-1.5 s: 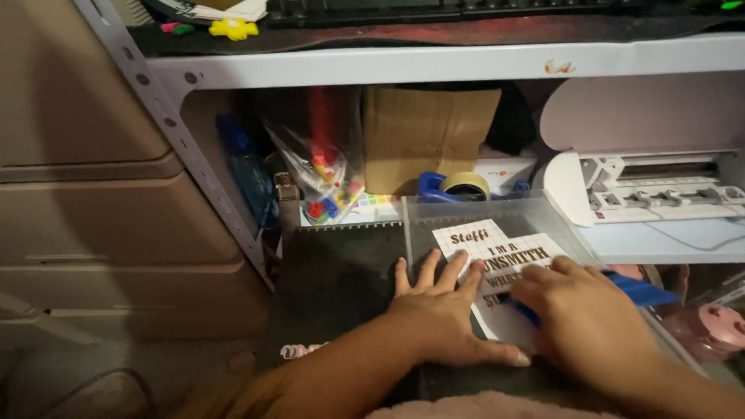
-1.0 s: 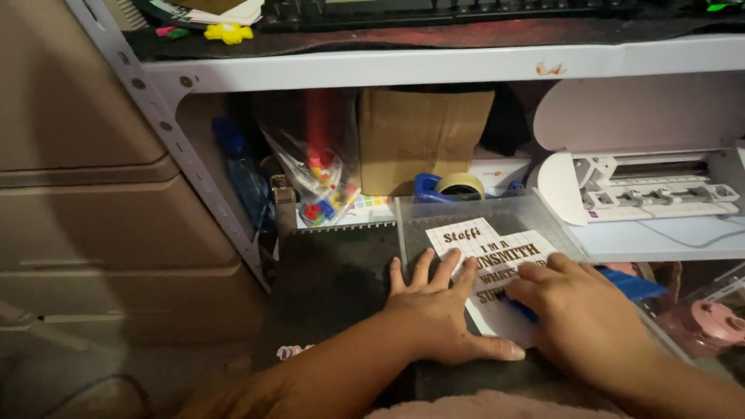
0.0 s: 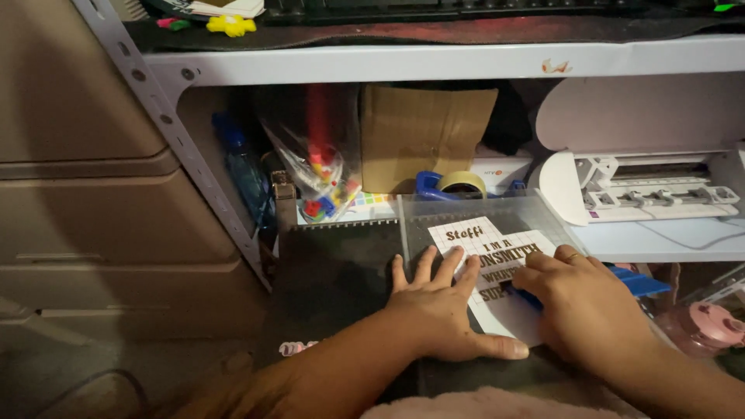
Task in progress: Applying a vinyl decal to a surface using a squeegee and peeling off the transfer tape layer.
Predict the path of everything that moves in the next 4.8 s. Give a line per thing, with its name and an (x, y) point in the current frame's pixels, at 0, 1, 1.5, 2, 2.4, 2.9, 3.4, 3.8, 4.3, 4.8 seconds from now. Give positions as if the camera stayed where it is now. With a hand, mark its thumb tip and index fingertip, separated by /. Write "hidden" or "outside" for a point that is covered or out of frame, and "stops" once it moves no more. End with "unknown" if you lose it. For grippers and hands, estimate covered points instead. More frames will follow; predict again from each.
blue squeegee with black felt edge: (605, 286) (608, 285) (619, 295) (614, 290) (616, 293) (609, 323) (639, 328) (642, 323) (641, 320) (627, 329)
clear cutting mat with gold lettered decal sheet: (514, 293) (514, 294) (515, 295) (517, 296) (518, 297) (525, 300) (554, 275) (559, 263) (551, 260) (537, 283)
left hand: (526, 355)/(476, 256) (526, 355)/(476, 256) (527, 358)/(478, 258) (529, 359)/(478, 257) (532, 358)/(479, 258) (536, 361)/(486, 257) (564, 318)/(500, 208) (498, 236)/(485, 193) (485, 230)/(470, 180) (484, 263)/(462, 189)
right hand: (545, 305)/(529, 298) (543, 311)/(525, 297) (556, 331)/(534, 308) (546, 318)/(536, 306) (556, 325)/(536, 311) (598, 365)/(544, 317) (646, 358)/(591, 303) (612, 336)/(586, 304) (606, 340)/(577, 300) (583, 352)/(561, 312)

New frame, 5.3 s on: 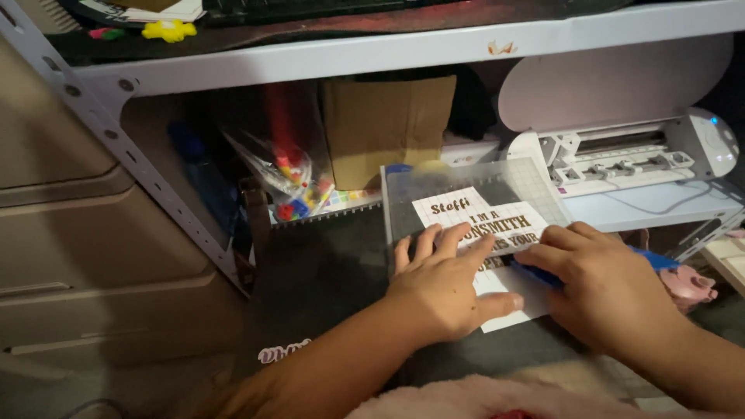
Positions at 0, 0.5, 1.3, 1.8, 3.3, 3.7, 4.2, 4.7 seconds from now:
left hand: (522, 301)/(491, 238) (517, 308)/(485, 244) stops
right hand: (538, 289)/(520, 261) (518, 296)/(516, 274) (520, 288)/(509, 273) (551, 308)/(522, 285) (550, 296)/(524, 279) (548, 290)/(524, 276) (543, 297)/(531, 285) (543, 284)/(519, 264)

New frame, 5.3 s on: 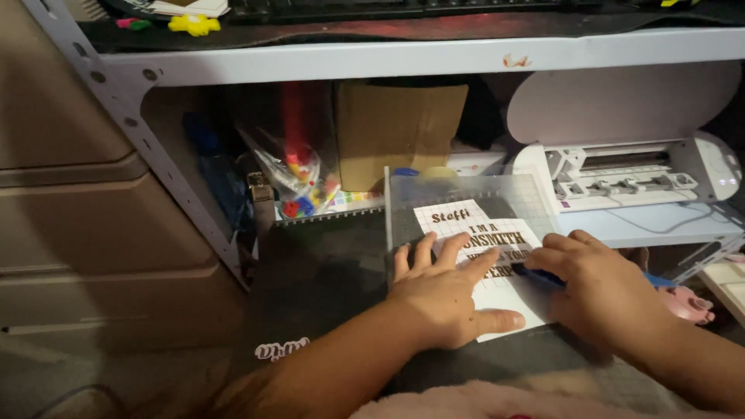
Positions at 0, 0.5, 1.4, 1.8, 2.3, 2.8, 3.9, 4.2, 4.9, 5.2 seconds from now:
clear cutting mat with gold lettered decal sheet: (491, 277) (490, 278) (489, 276) (489, 277) (490, 277) (491, 278) (491, 277) (493, 277) (470, 282) (467, 281)
left hand: (525, 320)/(497, 250) (523, 322)/(498, 254) (522, 321)/(498, 252) (522, 322)/(498, 253) (524, 320)/(498, 252) (525, 323)/(501, 254) (526, 320)/(499, 253) (527, 320)/(501, 252) (517, 324)/(520, 286) (512, 324)/(515, 289)
right hand: (562, 299)/(527, 273) (544, 299)/(528, 284) (562, 299)/(536, 283) (543, 294)/(526, 277) (546, 290)/(535, 279) (545, 301)/(543, 291) (580, 293)/(551, 278) (578, 289)/(552, 276) (560, 301)/(539, 281) (535, 297)/(532, 277)

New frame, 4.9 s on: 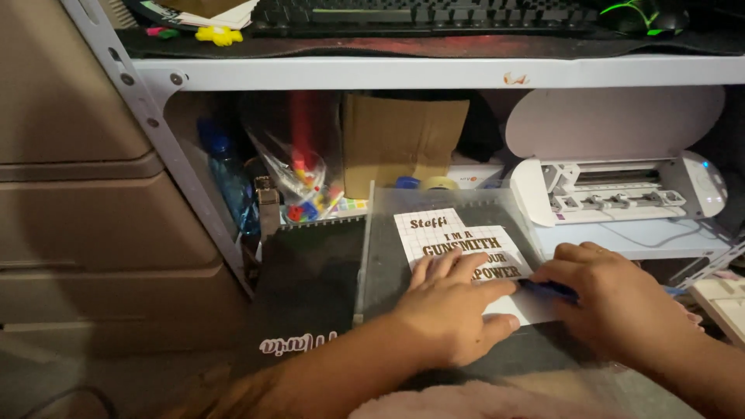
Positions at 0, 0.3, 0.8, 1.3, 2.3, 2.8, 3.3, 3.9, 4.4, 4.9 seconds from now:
blue squeegee with black felt edge: (562, 290) (547, 286) (541, 279) (544, 289) (540, 278) (560, 261) (541, 278) (537, 271) stops
left hand: (512, 321)/(515, 288) (507, 322)/(510, 291) (507, 320)/(513, 292) (506, 320)/(513, 294) (508, 319)/(513, 295) (524, 327)/(523, 315) (524, 330)/(524, 315) (522, 327)/(524, 313) (521, 330)/(525, 313) (521, 330)/(519, 321)
right hand: (552, 304)/(533, 285) (529, 301)/(526, 281) (535, 292)/(528, 277) (545, 305)/(533, 289) (530, 289)/(530, 280) (564, 270)/(540, 258) (538, 293)/(541, 285) (525, 282)/(531, 275) (532, 283)/(533, 277) (528, 286)/(535, 282)

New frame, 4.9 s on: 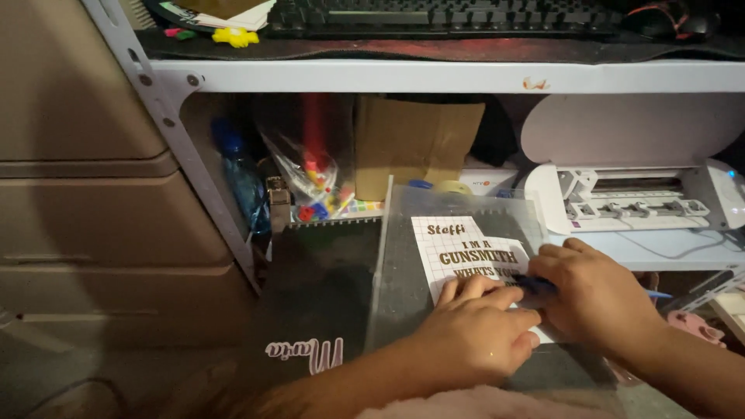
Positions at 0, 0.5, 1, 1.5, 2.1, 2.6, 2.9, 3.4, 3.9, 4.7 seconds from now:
blue squeegee with black felt edge: (547, 285) (538, 275) (605, 243) (512, 271) (499, 269) (490, 272) (484, 272) (474, 274) (506, 263) (515, 249)
clear cutting mat with gold lettered decal sheet: (487, 292) (485, 291) (486, 289) (485, 292) (486, 291) (485, 292) (486, 291) (486, 293) (506, 295) (511, 290)
left hand: (533, 340)/(531, 331) (533, 337)/(526, 331) (532, 334)/(543, 315) (537, 337)/(520, 331) (538, 339)/(518, 331) (535, 337)/(518, 332) (534, 337)/(515, 336) (527, 338)/(511, 345) (557, 346)/(527, 319) (548, 342)/(526, 294)
right hand: (541, 295)/(548, 291) (533, 285)/(533, 282) (592, 224)/(575, 195) (533, 286)/(525, 277) (519, 286)/(513, 274) (512, 290)/(500, 272) (510, 287)/(490, 271) (487, 288)/(477, 274) (518, 273)/(510, 267) (524, 270)/(522, 253)

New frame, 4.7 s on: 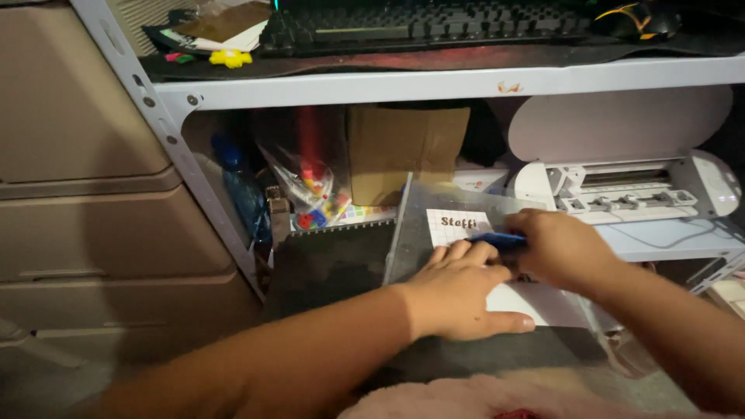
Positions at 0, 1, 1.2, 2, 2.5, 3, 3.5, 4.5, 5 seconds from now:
blue squeegee with black felt edge: (503, 242) (505, 222) (499, 219) (483, 223) (484, 227) (492, 234) (499, 240) (637, 303) outside
clear cutting mat with gold lettered decal sheet: (498, 279) (490, 284) (487, 284) (485, 283) (488, 285) (488, 284) (489, 281) (500, 282) (539, 262)
left hand: (532, 324)/(513, 283) (526, 330)/(522, 285) (516, 326)/(522, 286) (531, 341)/(523, 289) (534, 347)/(527, 289) (533, 344)/(524, 291) (532, 347)/(525, 294) (459, 264)/(402, 224) (441, 206)/(437, 191)
right hand: (512, 261)/(510, 246) (491, 242)/(479, 212) (479, 233)/(472, 175) (438, 209)/(477, 220) (435, 214)/(478, 222) (451, 214)/(485, 213) (463, 216)/(490, 234) (611, 261)/(598, 282) (665, 264)/(666, 281)

